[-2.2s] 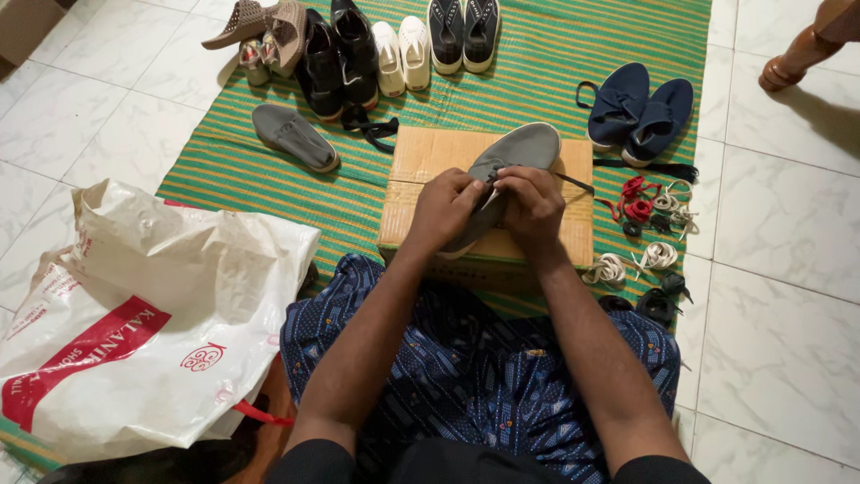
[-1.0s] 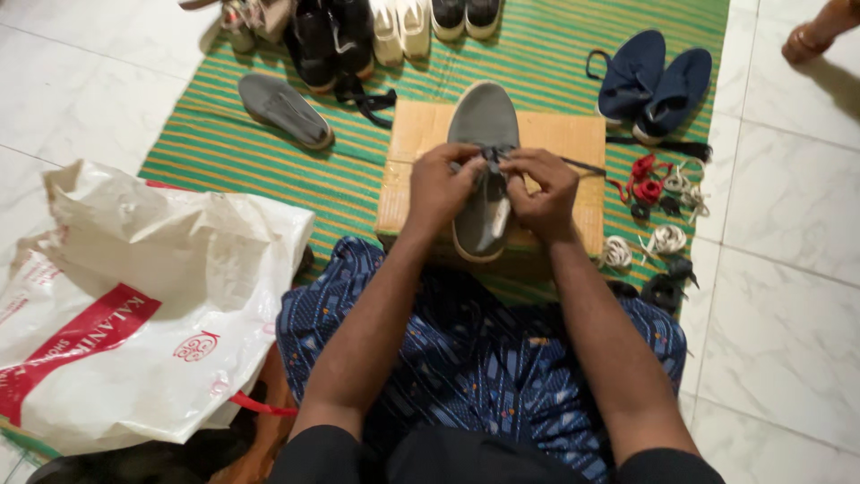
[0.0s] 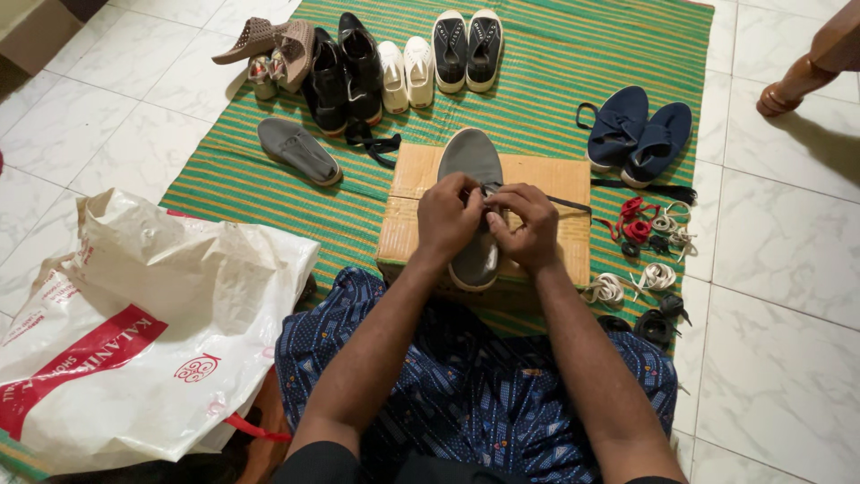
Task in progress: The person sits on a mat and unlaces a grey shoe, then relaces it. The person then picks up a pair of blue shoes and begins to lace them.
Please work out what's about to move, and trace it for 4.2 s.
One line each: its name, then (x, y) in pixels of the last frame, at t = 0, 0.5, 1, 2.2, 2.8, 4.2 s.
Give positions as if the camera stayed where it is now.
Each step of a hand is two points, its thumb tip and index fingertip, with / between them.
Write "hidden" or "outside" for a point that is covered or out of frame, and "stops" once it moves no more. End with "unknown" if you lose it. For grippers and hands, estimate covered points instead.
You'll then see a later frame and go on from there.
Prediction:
grey canvas shoe: (474, 204) (461, 212) (457, 214) stops
dark grey shoelace: (492, 192) (488, 194) (481, 196) (482, 191) (481, 195) (410, 197)
left hand: (481, 189)/(476, 189) (477, 191)/(462, 181) (473, 209)/(469, 182) (465, 192)/(465, 179) (470, 200)/(468, 195) (360, 198)/(347, 171)

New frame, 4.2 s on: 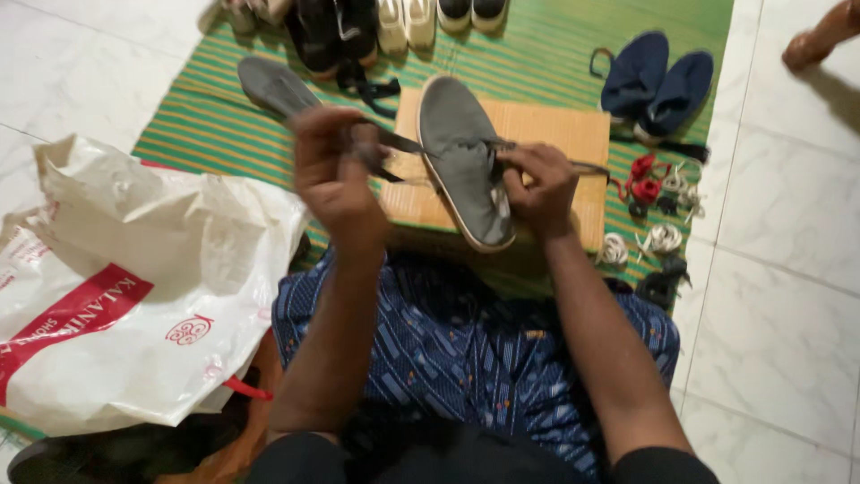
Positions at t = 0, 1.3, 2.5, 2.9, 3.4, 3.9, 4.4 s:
grey canvas shoe: (464, 161) (454, 158) (438, 159) (430, 148) (433, 150) (433, 151) (441, 154)
dark grey shoelace: (419, 148) (485, 171) (481, 151) (532, 111) (434, 135) (453, 136) (435, 141)
left hand: (362, 148)/(349, 116) (528, 283)/(566, 263) (426, 155)/(419, 144) (412, 161)/(429, 148) (413, 158)/(416, 151) (419, 152)/(408, 149) (423, 157)/(421, 152)
right hand: (511, 170)/(503, 158) (487, 172)/(488, 151) (489, 160)/(490, 154) (733, 54)/(704, 93) (440, 148)/(441, 136) (473, 134)/(480, 145) (470, 128)/(470, 129)

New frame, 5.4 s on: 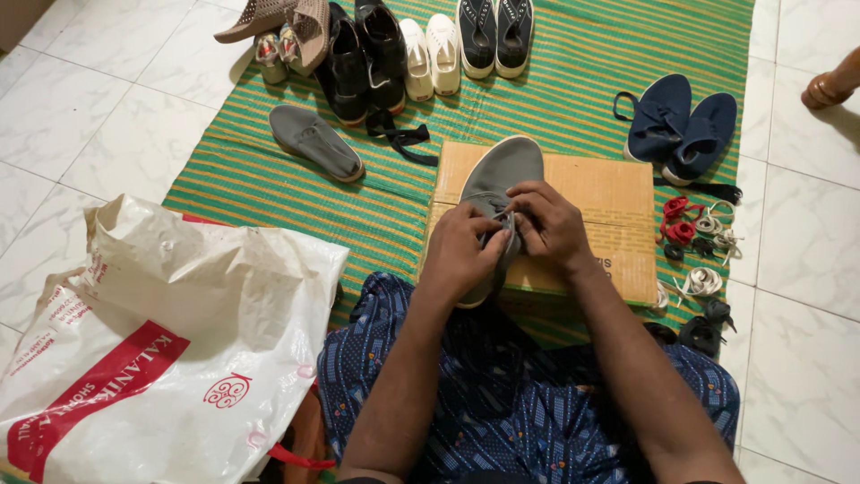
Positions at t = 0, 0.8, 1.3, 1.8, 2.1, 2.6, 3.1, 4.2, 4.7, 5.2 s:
grey canvas shoe: (494, 212) (525, 208) (520, 213) (518, 212) (519, 212) (519, 215) (528, 200) (515, 202) (514, 207) (510, 206)
dark grey shoelace: (504, 214) (521, 206) (518, 209) (488, 225) (488, 216) (470, 213) (507, 201) (518, 198) (525, 200) (511, 201)
left hand: (503, 235)/(499, 229) (506, 206)/(507, 202) (515, 207)/(512, 200) (491, 219)/(496, 217) (502, 211)/(496, 221) (447, 215)/(420, 217) (506, 191)/(498, 173) (509, 208)/(509, 204) stops
right hand: (515, 214)/(511, 208) (538, 203)/(539, 201) (530, 206)/(534, 204) (533, 205)/(536, 203) (533, 206)/(535, 202) (534, 205)/(536, 201) (544, 193)/(545, 194) (530, 208)/(536, 202) (542, 194)/(550, 194) (523, 212)/(527, 202)

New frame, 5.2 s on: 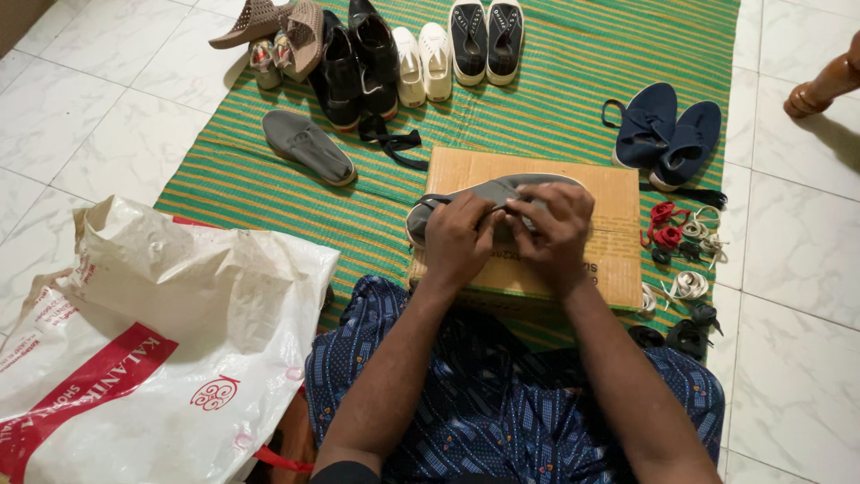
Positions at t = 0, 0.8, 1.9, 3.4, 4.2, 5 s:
dark grey shoelace: (500, 206) (500, 209) (533, 205) (516, 219) (555, 221) (525, 218)
left hand: (500, 214)/(493, 210) (499, 216)/(492, 211) (502, 214)/(494, 213) (502, 213)/(493, 212) (515, 231)/(501, 214) (516, 281)/(506, 230)
right hand: (512, 217)/(515, 207) (511, 220)/(513, 211) (562, 185)/(567, 188) (523, 210)/(526, 212) (603, 192)/(602, 193) (582, 185)/(571, 182)

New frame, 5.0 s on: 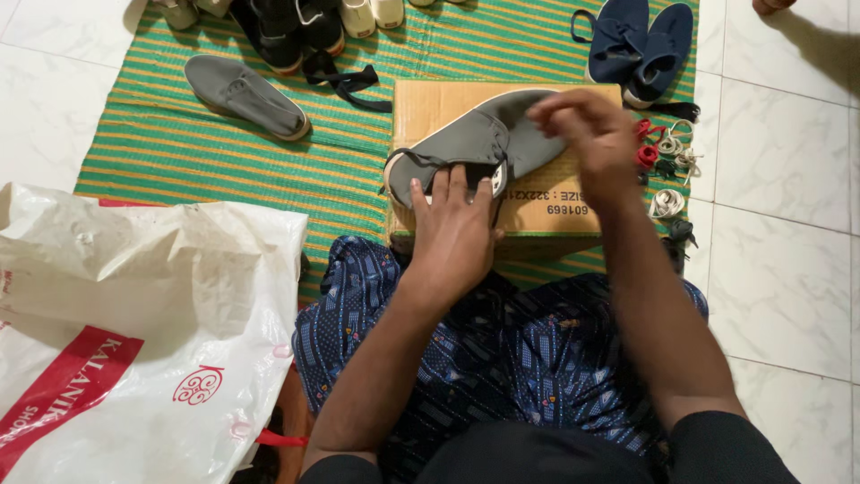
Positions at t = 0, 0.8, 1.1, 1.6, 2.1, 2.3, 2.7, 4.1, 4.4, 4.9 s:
grey canvas shoe: (484, 145) (480, 144) (481, 147) (488, 158) (486, 155) (491, 151) (490, 157) (486, 163) (492, 167) (494, 166)
dark grey shoelace: (503, 161) (507, 152) (560, 130) (511, 269) (503, 167) (503, 167) (493, 159) (498, 159) (527, 173) (536, 170)
left hand: (499, 230)/(483, 177) (510, 237)/(497, 185) (510, 240)/(495, 184) (498, 222)/(486, 194) (500, 217)/(489, 184) (468, 168)/(468, 160) (479, 201)/(489, 161) (477, 165)/(486, 148) (479, 168)/(484, 157) (483, 167)/(486, 158)
right hand: (561, 118)/(550, 116) (534, 133)/(526, 126) (702, 82)/(694, 71) (767, 321)/(731, 301) (515, 183)/(505, 171) (525, 198)/(517, 178) (532, 188)/(518, 180) (500, 157)/(502, 154) stops

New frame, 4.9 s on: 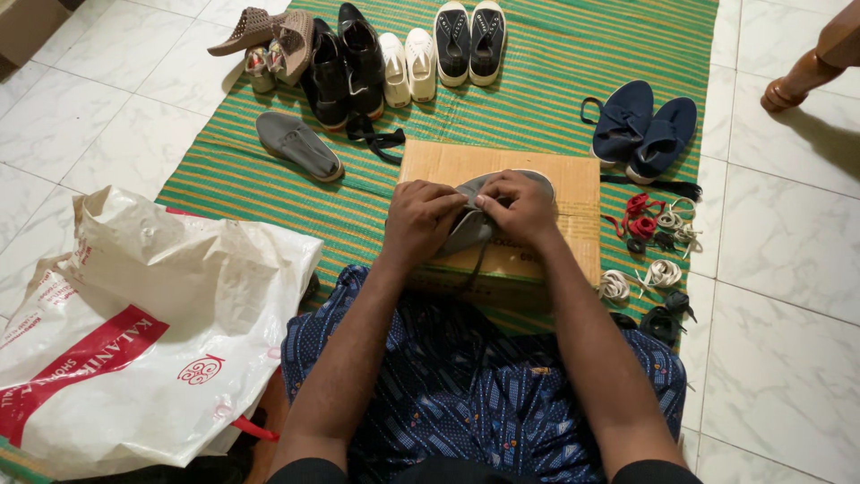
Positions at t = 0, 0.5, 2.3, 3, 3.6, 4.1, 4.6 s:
dark grey shoelace: (477, 206) (475, 200) (505, 193) (500, 195) (496, 183) (492, 181) (499, 173)
right hand: (482, 199)/(484, 198) (484, 193)/(485, 191) (488, 191)/(493, 188) (485, 191)/(491, 196) (494, 183)/(493, 185) (506, 173)/(505, 172) (506, 166)/(506, 162)

